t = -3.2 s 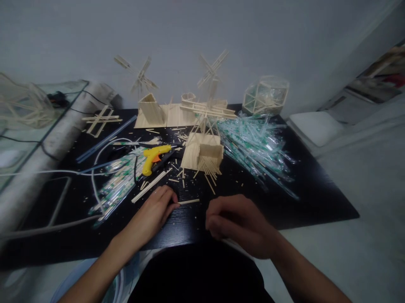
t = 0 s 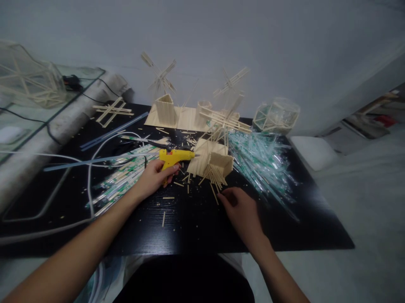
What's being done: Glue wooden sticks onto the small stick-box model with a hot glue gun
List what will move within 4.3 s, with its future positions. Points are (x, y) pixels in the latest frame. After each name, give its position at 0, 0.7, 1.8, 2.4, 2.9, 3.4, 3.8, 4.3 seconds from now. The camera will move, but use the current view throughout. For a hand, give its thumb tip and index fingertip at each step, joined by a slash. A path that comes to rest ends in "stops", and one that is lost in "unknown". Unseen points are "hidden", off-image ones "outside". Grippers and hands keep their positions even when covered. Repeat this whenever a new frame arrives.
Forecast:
yellow hot glue gun: (174, 157) (174, 159) (190, 189) (192, 194) (191, 192) (189, 187) (188, 183) (187, 177)
short wooden stick: (215, 194) (214, 192) (214, 202) (211, 203) (211, 205) (210, 206) (210, 207) (213, 203)
left hand: (180, 165)/(179, 170) (180, 168)/(175, 178) (186, 201)/(192, 196) (187, 206)/(193, 202) (186, 202)/(192, 199) (184, 197)/(189, 194) (185, 193)/(186, 193) (186, 186)/(179, 189)
right hand: (219, 193)/(222, 196) (219, 197)/(216, 187) (208, 219)/(215, 186) (207, 222)/(213, 188) (206, 223)/(211, 189) (205, 225)/(210, 190) (206, 226)/(210, 191) (208, 224)/(214, 188)

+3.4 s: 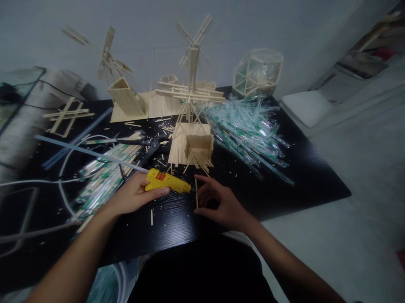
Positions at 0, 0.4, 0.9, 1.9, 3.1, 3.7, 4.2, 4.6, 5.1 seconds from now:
yellow hot glue gun: (166, 181) (164, 177) (161, 171) (135, 150) (132, 153) stops
short wooden stick: (171, 169) (171, 169) (171, 169) (171, 169) (195, 182) (198, 181) stops
short wooden stick: (197, 194) (197, 194) (199, 190) (201, 187) (203, 182) stops
left hand: (167, 191)/(174, 187) (167, 187)/(170, 186) (166, 180)/(162, 184) (133, 153)/(129, 162) (199, 186)/(195, 191) (201, 186)/(197, 193) stops
right hand: (195, 214)/(194, 177) (195, 215)/(193, 178) (196, 213)/(197, 175) (198, 205)/(200, 171) (202, 196)/(203, 167) (202, 196)/(201, 168) (202, 196)/(201, 168) (201, 196)/(200, 168) (196, 200)/(200, 168)

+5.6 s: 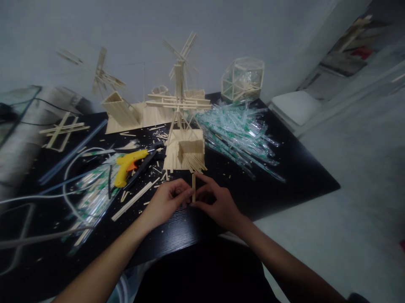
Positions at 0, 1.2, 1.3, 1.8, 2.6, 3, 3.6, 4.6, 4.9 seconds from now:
short wooden stick: (193, 188) (175, 207) (175, 206) (175, 206) (171, 206) (172, 206) (172, 205) (175, 204) (176, 203)
short wooden stick: (195, 188) (177, 204) (177, 203) (177, 204) (173, 203) (174, 203) (174, 202) (177, 202) (178, 201)
left hand: (197, 190)/(192, 198) (165, 209)/(166, 214) (165, 209)/(167, 214) (166, 211)/(166, 203) (164, 210)/(167, 206) (162, 211)/(167, 207) (163, 213)/(168, 206) (171, 207)/(174, 206) (173, 207)/(176, 206)
right hand: (193, 205)/(193, 174) (188, 203)/(190, 207) (188, 201)/(190, 206) (188, 201)/(191, 207) (184, 203)/(179, 202) (186, 200)/(179, 196) (188, 199)/(182, 204) stops

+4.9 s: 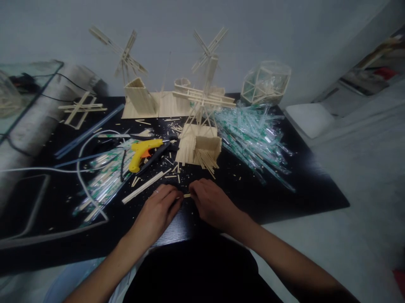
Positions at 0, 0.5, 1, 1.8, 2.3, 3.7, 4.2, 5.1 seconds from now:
left hand: (182, 199)/(184, 199) (182, 199)/(185, 197) (180, 199)/(183, 198) (179, 199)/(182, 199) (180, 199)/(181, 199) (172, 200)/(174, 200) (172, 199)/(174, 200) (164, 198)/(163, 203)
right hand: (195, 193)/(191, 197) (189, 194)/(186, 197) (190, 194)/(185, 198) (190, 195)/(185, 197) (190, 194)/(184, 197) (196, 192)/(191, 196) (195, 194)/(191, 192) (206, 188)/(203, 191)

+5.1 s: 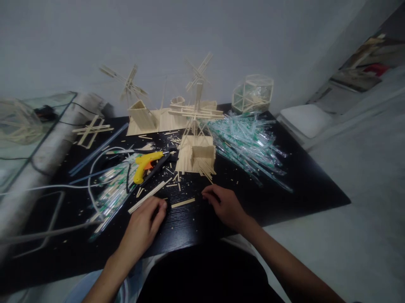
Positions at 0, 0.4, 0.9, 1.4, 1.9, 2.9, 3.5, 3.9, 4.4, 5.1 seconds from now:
left hand: (166, 206)/(165, 211) (167, 207)/(166, 210) (170, 207)/(168, 205) (173, 206)/(173, 205) (173, 206)/(175, 207) (172, 208)/(174, 206) (170, 207)/(172, 208) (170, 207)/(172, 209) (170, 208)/(172, 207) (169, 208)/(171, 210)
right hand: (205, 194)/(202, 197) (208, 193)/(206, 200) (207, 192)/(206, 192) (207, 195)/(205, 195) (207, 195)/(204, 195) (194, 200)/(190, 197) stops

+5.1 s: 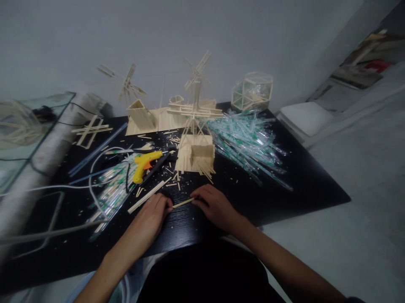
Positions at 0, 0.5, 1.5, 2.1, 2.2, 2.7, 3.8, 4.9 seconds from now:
short wooden stick: (183, 204) (179, 198) (185, 202) (189, 204) (189, 204) (194, 200) stops
short wooden stick: (183, 202) (179, 196) (185, 201) (189, 202) (189, 202) (193, 198) stops
left hand: (169, 207)/(172, 209) (166, 203)/(166, 204) (174, 208)/(177, 204) (180, 207)/(184, 206) (181, 207)/(184, 208) (181, 207)/(184, 209) (162, 196)/(162, 208) (186, 214)/(191, 212)
right hand: (194, 201)/(191, 199) (193, 202)/(190, 197) (195, 203)/(194, 200) (195, 203)/(194, 201) (195, 203)/(194, 201) (183, 211)/(185, 204) (189, 207)/(190, 204) (189, 203)/(191, 203)

